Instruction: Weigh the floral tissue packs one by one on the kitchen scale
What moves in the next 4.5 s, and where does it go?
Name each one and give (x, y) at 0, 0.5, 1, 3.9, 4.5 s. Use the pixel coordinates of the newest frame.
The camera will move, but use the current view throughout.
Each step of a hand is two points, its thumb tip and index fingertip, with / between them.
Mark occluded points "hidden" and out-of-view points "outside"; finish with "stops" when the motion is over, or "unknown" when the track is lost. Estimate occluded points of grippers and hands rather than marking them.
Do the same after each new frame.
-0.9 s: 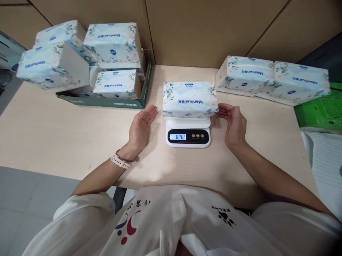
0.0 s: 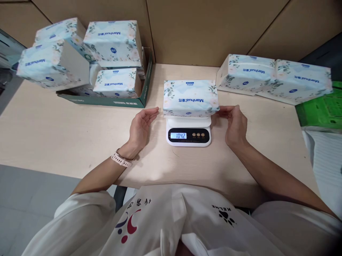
floral tissue pack: (116, 82) (116, 82) (116, 82) (117, 83) (172, 83)
left hand: (145, 110)/(155, 112) (140, 103)/(148, 127) (140, 104)/(145, 130) unknown
right hand: (238, 105)/(218, 110) (239, 104)/(218, 118) (241, 105)/(218, 118) (121, 76)/(130, 76) (199, 81)/(186, 68)

